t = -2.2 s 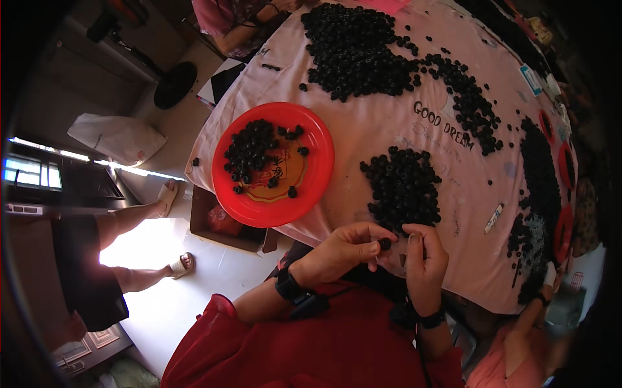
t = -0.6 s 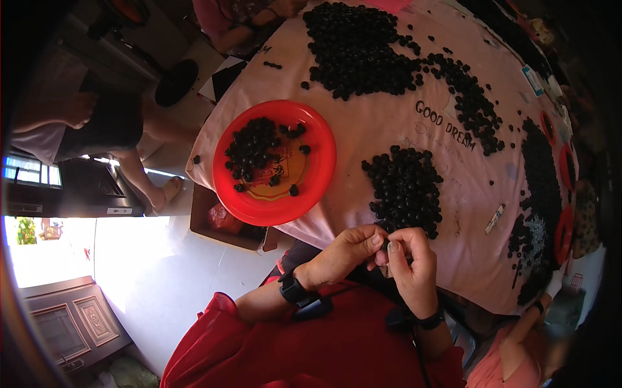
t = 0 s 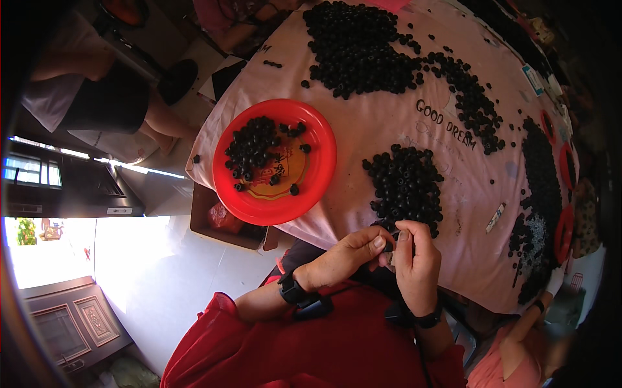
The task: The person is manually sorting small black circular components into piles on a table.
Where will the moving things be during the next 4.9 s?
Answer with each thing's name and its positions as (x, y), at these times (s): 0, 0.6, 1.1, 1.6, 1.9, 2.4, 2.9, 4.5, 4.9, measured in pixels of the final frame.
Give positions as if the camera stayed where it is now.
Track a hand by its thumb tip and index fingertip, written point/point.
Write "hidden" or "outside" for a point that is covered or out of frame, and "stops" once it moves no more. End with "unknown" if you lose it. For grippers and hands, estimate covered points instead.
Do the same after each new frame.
small black circular component: hidden hidden hidden hidden hidden hidden hidden (389, 225) (391, 249)
small metal blade tool: (393, 257) (390, 258) (390, 259) (389, 260) (389, 260) (392, 256) (383, 269) (403, 259) (393, 276)
left hand: (384, 238)/(394, 250) (384, 241)/(394, 251) (383, 241)/(394, 252) (383, 241)/(394, 253) (383, 242)/(393, 253) (383, 241)/(393, 253) (381, 235)/(387, 253) (385, 227)/(386, 220) (386, 248)/(397, 244)

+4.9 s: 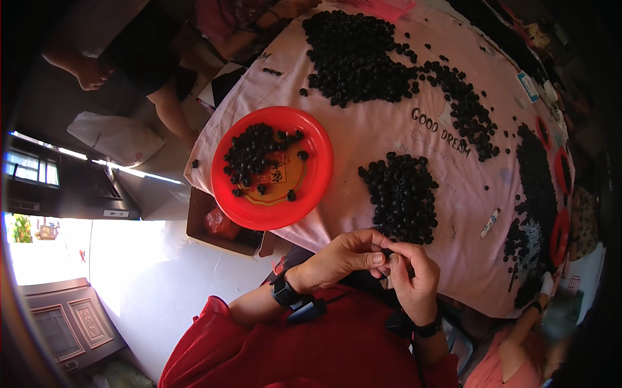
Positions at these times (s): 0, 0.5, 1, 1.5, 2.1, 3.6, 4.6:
small metal blade tool: (388, 280) (387, 278) (389, 272) (386, 266) (383, 265) (384, 264) (391, 269)
left hand: (381, 252)/(392, 249) (376, 246)/(388, 248) (374, 245)/(387, 250) (377, 244)/(389, 254) (377, 244)/(389, 256) (375, 249)/(384, 258) (371, 237)/(387, 248)
right hand: (393, 255)/(392, 244) (392, 253)/(392, 245) (394, 247)/(396, 240) (398, 244)/(396, 233) (397, 242)/(396, 230) (404, 236)/(403, 225) (402, 246)/(400, 238)

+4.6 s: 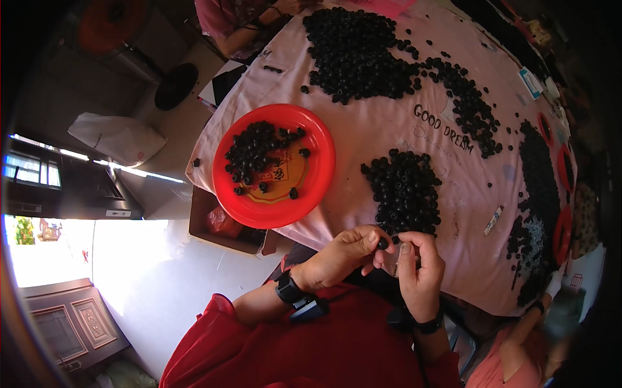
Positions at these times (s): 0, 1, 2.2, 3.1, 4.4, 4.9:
left hand: (375, 235)/(390, 246) (378, 243)/(392, 250) (381, 250)/(394, 244) (386, 261)/(396, 248) stops
right hand: (405, 244)/(404, 236) (394, 251)/(394, 241) (395, 253)/(397, 243) (408, 239)/(406, 226) (405, 242)/(405, 226) (404, 242)/(402, 228)

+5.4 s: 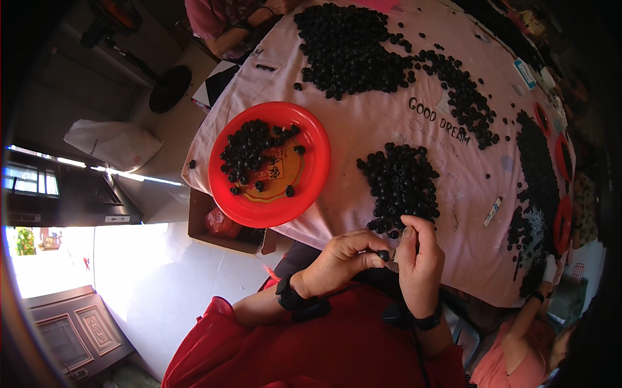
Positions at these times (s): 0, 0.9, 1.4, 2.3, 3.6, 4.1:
small black circular component: (383, 255) (382, 253) (293, 183) hidden hidden hidden
small metal blade tool: (394, 258) (390, 257) (415, 243) (409, 194) hidden hidden
pile of black circular components: (399, 186) (399, 186) (399, 186) (398, 185) (408, 195) (405, 200)
left hand: (382, 262)/(389, 251) (382, 261)/(390, 250) (275, 184)/(300, 182) (379, 181)/(382, 161) (395, 167)/(395, 147) (384, 174)/(392, 159)
right hand: (407, 233)/(406, 219) (407, 233)/(406, 220) (426, 224)/(422, 217) (410, 197)/(412, 174) (431, 168)/(424, 148) (425, 183)/(416, 163)

